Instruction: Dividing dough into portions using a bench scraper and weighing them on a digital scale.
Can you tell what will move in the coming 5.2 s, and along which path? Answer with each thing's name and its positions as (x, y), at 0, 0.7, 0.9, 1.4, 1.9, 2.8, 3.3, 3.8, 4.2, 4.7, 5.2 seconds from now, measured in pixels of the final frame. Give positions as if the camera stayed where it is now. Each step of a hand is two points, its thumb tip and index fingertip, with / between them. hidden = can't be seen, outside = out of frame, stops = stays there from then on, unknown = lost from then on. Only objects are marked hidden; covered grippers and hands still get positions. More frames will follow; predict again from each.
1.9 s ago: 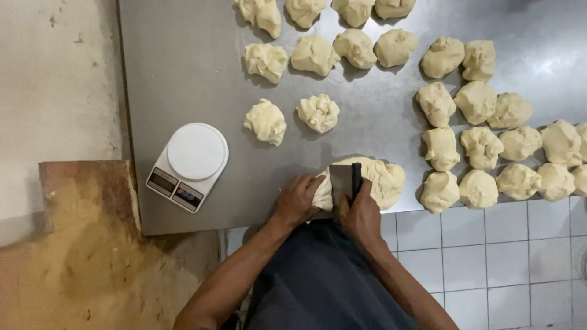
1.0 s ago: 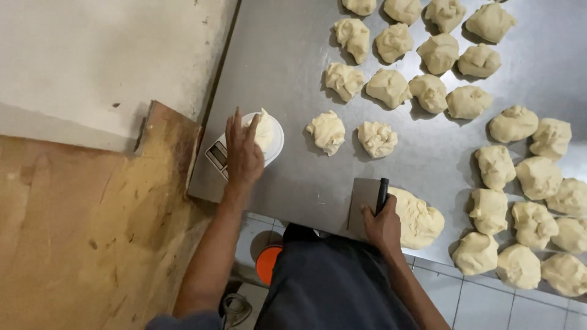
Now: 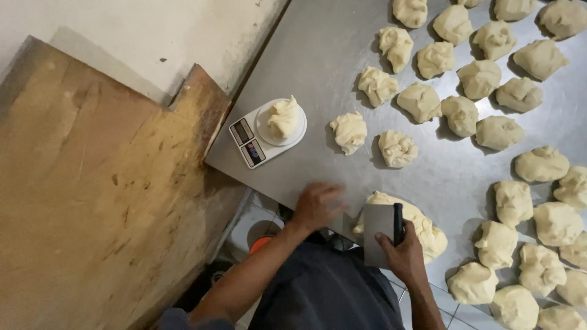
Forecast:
metal bench scraper with black handle: (382, 234) (312, 134) (310, 129) (309, 113) (302, 117) (283, 108) (371, 132) (433, 215) (389, 180) (278, 123) (267, 123)
dough portion: (283, 118) (287, 123) (284, 113) (279, 105) (263, 100) (251, 109) (259, 111) (259, 111) (271, 121) (252, 111) (247, 118)
left hand: (345, 206)/(343, 190) (299, 109)/(295, 105) (291, 105)/(289, 105) (293, 120)/(294, 115) (252, 91)/(257, 90) (259, 131)/(264, 129) (317, 158)/(325, 154) (365, 200)/(370, 194) (244, 103)/(246, 103) (255, 119)/(247, 107) (252, 121)/(251, 116)
right hand: (379, 234)/(396, 221) (308, 131)/(322, 127) (302, 126)/(317, 124) (297, 120)/(311, 123) (296, 110)/(313, 112) (276, 120)/(294, 117) (368, 130)/(372, 128) (432, 212)/(440, 208) (387, 176)/(396, 168) (274, 127)/(289, 115) (266, 131)/(280, 116)

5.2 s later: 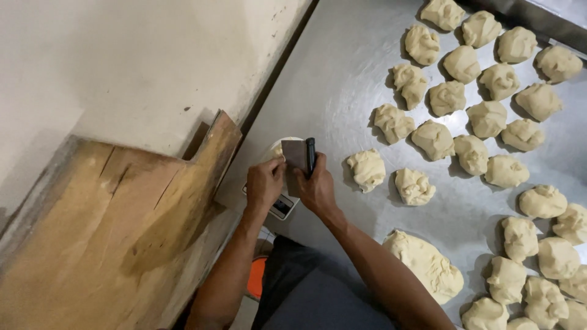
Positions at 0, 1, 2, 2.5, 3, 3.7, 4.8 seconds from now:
metal bench scraper with black handle: (298, 161) (450, 255) (470, 271) (475, 292) (435, 266) (419, 257) (430, 275)
large dough mass: (425, 266) (425, 266) (425, 266) (425, 266) (481, 279) (457, 281) (425, 255)
dough portion: (278, 156) (301, 157) (335, 134) (343, 131) stops
dough portion: hidden hidden hidden hidden (394, 259) (342, 194) (301, 157)
left hand: (285, 161)/(283, 154) (394, 288)/(405, 265) (328, 124)/(333, 113) (399, 272)/(426, 225) (396, 273)/(417, 249) (342, 209)/(357, 188) (402, 265)/(400, 256)
right hand: (296, 169)/(311, 154) (446, 250)/(461, 243) (468, 268)/(481, 264) (472, 286)/(482, 285) (431, 273)/(451, 270) (412, 262)/(432, 259) (426, 275)/(439, 274)

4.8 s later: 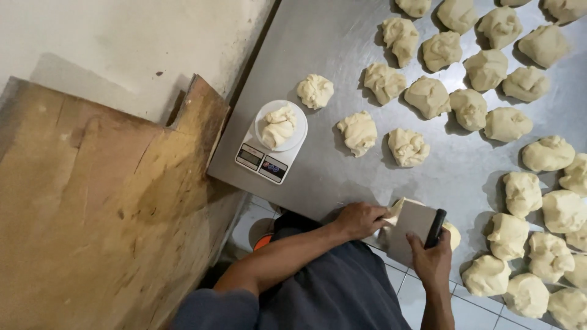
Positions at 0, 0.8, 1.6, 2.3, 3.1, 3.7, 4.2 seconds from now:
metal bench scraper with black handle: (416, 233) (393, 215) (406, 230) (397, 215) (414, 231) (389, 216) (315, 144)
large dough mass: (408, 213) (430, 231) stops
left hand: (388, 225)/(386, 217) (284, 127)/(285, 115) (386, 216)/(385, 210) (298, 134)/(294, 126) (393, 212)/(394, 208) (308, 143)/(304, 131) (284, 126)/(272, 120)
right hand: (411, 232)/(426, 231) (386, 216)/(408, 214) (399, 228)/(419, 226) (387, 216)/(409, 214) (410, 230)/(424, 230) (384, 214)/(401, 213) (313, 146)/(329, 134)

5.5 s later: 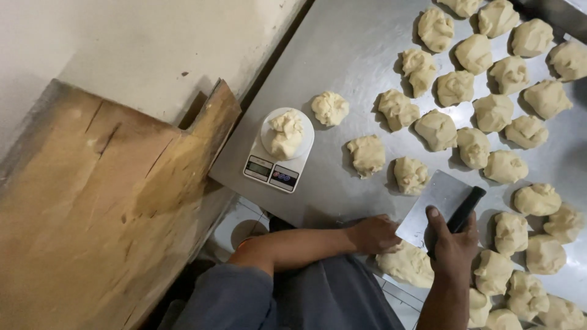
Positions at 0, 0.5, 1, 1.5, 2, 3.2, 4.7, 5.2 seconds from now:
metal bench scraper with black handle: (440, 211) (422, 223) (413, 238) (447, 285) (465, 308) (431, 284) hidden hidden
large dough mass: (406, 262) (406, 262) (406, 262) (406, 262) (406, 262) (441, 268) hidden hidden
dough portion: (329, 108) (329, 108) (329, 108) (329, 108) (329, 108) (329, 108) hidden outside
dough portion: (286, 134) (286, 134) (272, 126) (411, 193) (454, 196) (454, 196) outside outside
left hand: (398, 252)/(394, 246) (282, 166)/(315, 134) (288, 126)/(266, 91) (429, 200)/(437, 179) (432, 265)/(458, 223) (392, 274)/(416, 237) unknown
right hand: (431, 211)/(447, 204) (417, 220)/(431, 223) (414, 234)/(425, 232) (456, 282)/(462, 277) (468, 308)/(471, 309) (435, 282)/(448, 279) outside outside

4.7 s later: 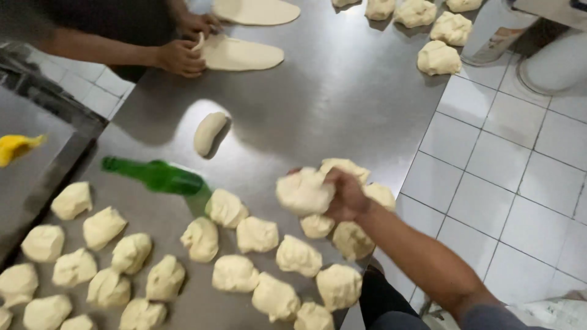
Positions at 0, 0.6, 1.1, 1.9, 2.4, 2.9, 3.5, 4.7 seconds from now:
large dough mass: hidden hidden hidden outside hidden hidden (253, 325) (262, 313)
dough portion: hidden (328, 130) (379, 32) (401, 27) (413, 25) (413, 25) hidden hidden
dough portion: (304, 191) (412, 49) (412, 49) (412, 49) (412, 49) (412, 49) hidden hidden
dough portion: hidden hidden hidden outside (241, 221) outside hidden hidden
right hand: (322, 174)/(288, 174) (368, 77)/(380, 40) (363, 47)/(374, 18) outside (255, 189)/(224, 205) outside (268, 292)/(255, 277) (269, 329)/(265, 302)

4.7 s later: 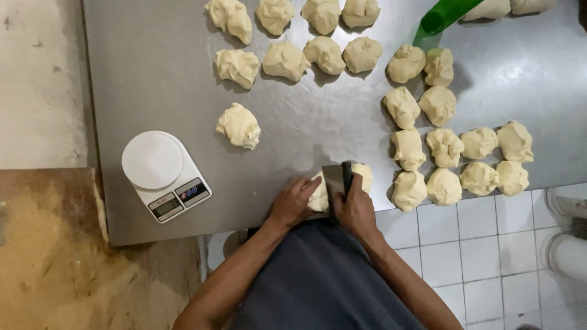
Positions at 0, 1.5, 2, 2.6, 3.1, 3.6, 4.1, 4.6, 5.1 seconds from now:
metal bench scraper with black handle: (338, 183) (339, 164) (287, 182) (275, 179) (299, 181) (279, 192) (261, 189) (295, 180) (366, 163)
large dough mass: (358, 179) (310, 180) (291, 156) (317, 162) (263, 182) (229, 211) stops
dough portion: (318, 192) (147, 162) (147, 162) (147, 162) (147, 162) (147, 162) (147, 162) (164, 154) (181, 97)
left hand: (318, 208)/(320, 176) (307, 207)/(305, 184) (273, 186)/(270, 178) (191, 166)/(188, 162) (281, 184)/(276, 173) (269, 189)/(266, 183) (245, 186)/(242, 179) (193, 159)/(167, 144) (203, 101)/(181, 86)
right hand: (336, 194)/(351, 177) (352, 154)/(339, 154) (296, 179)/(303, 165) (282, 178)/(289, 164) (302, 172)/(308, 164) (286, 189)/(295, 174) (269, 193)/(278, 175) (295, 178)/(301, 163) (367, 160)/(371, 154)

